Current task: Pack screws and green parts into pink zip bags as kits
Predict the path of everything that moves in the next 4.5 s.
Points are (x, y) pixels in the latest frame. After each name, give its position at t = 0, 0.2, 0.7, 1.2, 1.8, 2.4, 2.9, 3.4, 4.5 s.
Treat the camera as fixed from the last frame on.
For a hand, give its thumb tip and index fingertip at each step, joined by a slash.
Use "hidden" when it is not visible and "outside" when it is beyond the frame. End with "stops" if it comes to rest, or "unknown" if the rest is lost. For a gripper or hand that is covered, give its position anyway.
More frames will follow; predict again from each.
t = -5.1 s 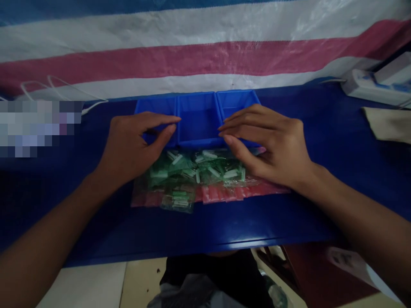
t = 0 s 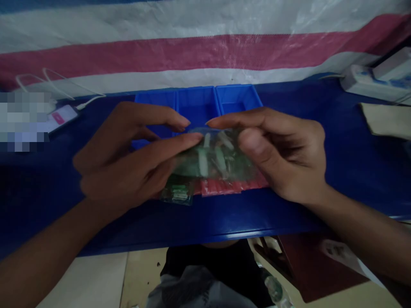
small green bag of screws and anchors: (215, 156) (195, 117) (238, 111) (232, 126) (233, 125) (236, 124) hidden hidden hidden
small green bag of screws and anchors: hidden hidden hidden hidden hidden hidden (194, 116) (213, 126) (221, 126)
left hand: (198, 141)/(192, 135) (180, 123)/(173, 147) (158, 97)/(165, 119) (168, 116)/(176, 120) (169, 111)/(178, 121) (158, 93)/(171, 113) unknown
right hand: (235, 137)/(209, 135) (222, 149)/(207, 125) (242, 101)/(239, 95) (232, 126)/(228, 119) (201, 187)/(195, 173) (188, 198)/(190, 175) (234, 129)/(215, 113) (216, 137)/(225, 151) (225, 132)/(227, 133)

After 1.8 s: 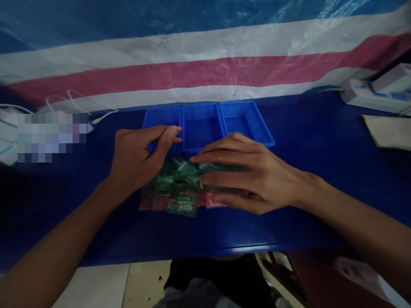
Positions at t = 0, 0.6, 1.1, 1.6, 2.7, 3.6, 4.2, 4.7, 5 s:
small green bag of screws and anchors: hidden hidden (201, 140) (218, 146) (225, 147) (214, 147) (238, 124) (234, 134) (231, 132)
left hand: (177, 130)/(185, 137) (169, 116)/(179, 131) unknown
right hand: (207, 201)/(201, 186) (194, 211)/(196, 187) (236, 149)/(219, 140) (220, 155)/(228, 169) (229, 151)/(230, 152) (226, 161)/(223, 138) (235, 112)/(240, 112) (235, 131)/(237, 134) (233, 143)/(231, 147)

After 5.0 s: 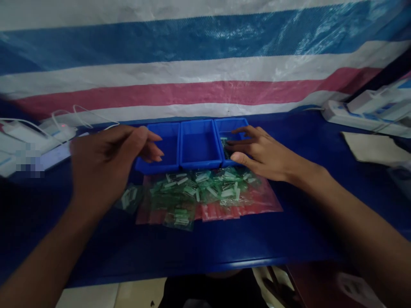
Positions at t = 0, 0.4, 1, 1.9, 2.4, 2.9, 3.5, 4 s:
small green bag of screws and anchors: (130, 198) (134, 199) (207, 153) (209, 181) (202, 160) (213, 171) (216, 175) (231, 142)
left hand: (153, 128)/(162, 142) (126, 217)/(131, 189) (204, 161)/(192, 126) unknown
right hand: (229, 158)/(228, 161) (237, 153)/(240, 163) (223, 169)/(205, 173) (221, 170)/(218, 164) (214, 174)/(205, 163) (222, 173)/(220, 149) (229, 166)/(212, 168) (230, 129)/(228, 121)

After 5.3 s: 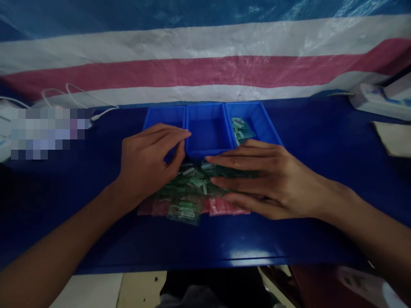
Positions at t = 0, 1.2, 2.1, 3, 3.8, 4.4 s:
small green bag of screws and anchors: hidden (210, 147) (213, 129) (244, 132) stops
small green bag of screws and anchors: hidden (256, 205) (256, 205) (256, 205) (254, 197) (197, 171)
left hand: (182, 139)/(195, 137) (205, 150)/(203, 134) (202, 144)/(202, 161) (183, 128)/(191, 142) (191, 149)/(209, 143) (193, 159)/(202, 151)

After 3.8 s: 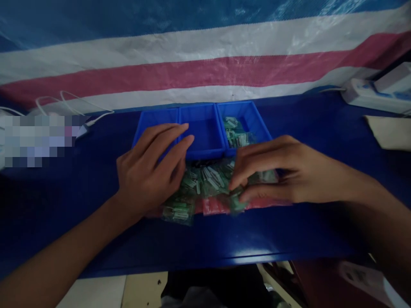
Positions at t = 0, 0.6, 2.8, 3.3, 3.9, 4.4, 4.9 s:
small green bag of screws and anchors: (240, 197) (181, 174) (212, 180) (232, 128) (231, 127) (237, 131) (237, 131)
small green bag of screws and anchors: (268, 175) (268, 175) (268, 175) (268, 175) (268, 175) (269, 174) (249, 171)
left hand: (182, 151)/(198, 145) (180, 162)/(190, 153) unknown
right hand: (231, 201)/(229, 193) (242, 155)/(237, 143) (228, 165)/(222, 135) (241, 138)/(236, 131) (236, 135)/(231, 137) (279, 170)/(274, 179) (258, 142)/(248, 138)

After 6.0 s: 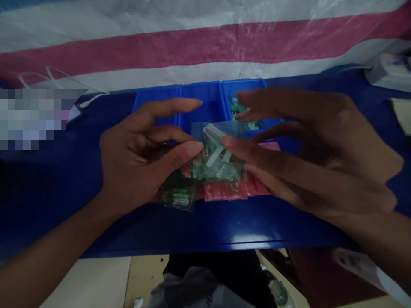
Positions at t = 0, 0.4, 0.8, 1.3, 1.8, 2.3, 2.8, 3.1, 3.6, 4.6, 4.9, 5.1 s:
small green bag of screws and anchors: (217, 151) (224, 156) (206, 137) (243, 101) (242, 104) (242, 104) (242, 104) (242, 104) (242, 104) (242, 104) hidden hidden
small green bag of screws and anchors: hidden hidden hidden hidden hidden hidden (219, 141) (215, 122) (215, 157) (223, 136) (248, 108) (242, 117)
right hand: (235, 152)/(224, 145) (232, 150)/(244, 114) (225, 163)/(221, 162) (251, 84)/(247, 85) (240, 114)/(231, 110) (229, 163)/(219, 148) (235, 140)/(220, 126) (228, 147)/(228, 103) (226, 157)/(213, 139) (242, 133)/(236, 135) (259, 101)/(257, 89) (254, 115)/(248, 116)

